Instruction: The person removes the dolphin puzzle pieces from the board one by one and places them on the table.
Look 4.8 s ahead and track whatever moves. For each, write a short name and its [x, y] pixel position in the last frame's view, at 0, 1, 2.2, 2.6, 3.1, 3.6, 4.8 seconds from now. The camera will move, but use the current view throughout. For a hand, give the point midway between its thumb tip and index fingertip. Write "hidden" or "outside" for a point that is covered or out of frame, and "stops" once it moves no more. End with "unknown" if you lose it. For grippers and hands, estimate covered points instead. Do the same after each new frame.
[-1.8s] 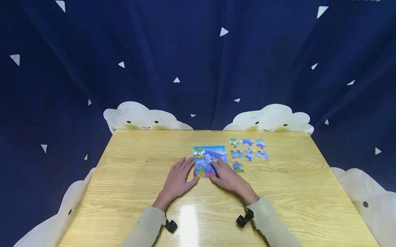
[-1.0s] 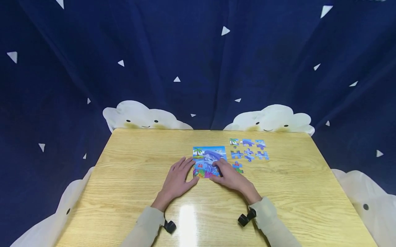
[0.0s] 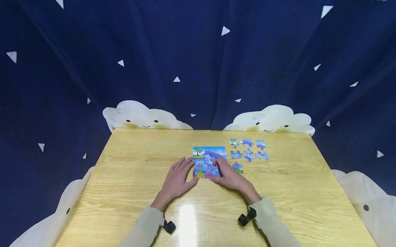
blue puzzle piece with pink coral: [210, 173] [213, 173] [253, 169] stops
right hand: [213, 171] [214, 173] [257, 170] [256, 171] [253, 169] [229, 170] [221, 173]

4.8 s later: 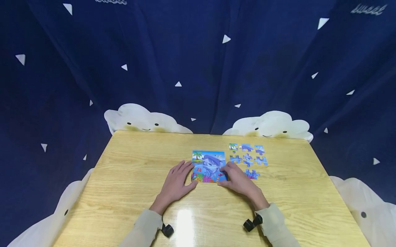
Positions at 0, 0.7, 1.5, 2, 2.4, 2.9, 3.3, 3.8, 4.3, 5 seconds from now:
blue corner puzzle piece with red fish: [221, 176] [221, 177] [219, 176] [219, 175] [218, 175] [215, 174] [214, 175] [214, 180] [217, 181] [243, 174]
right hand: [220, 177] [220, 177] [216, 175] [217, 174] [216, 173] [213, 174] [214, 176] [215, 180] [220, 182] [247, 176]

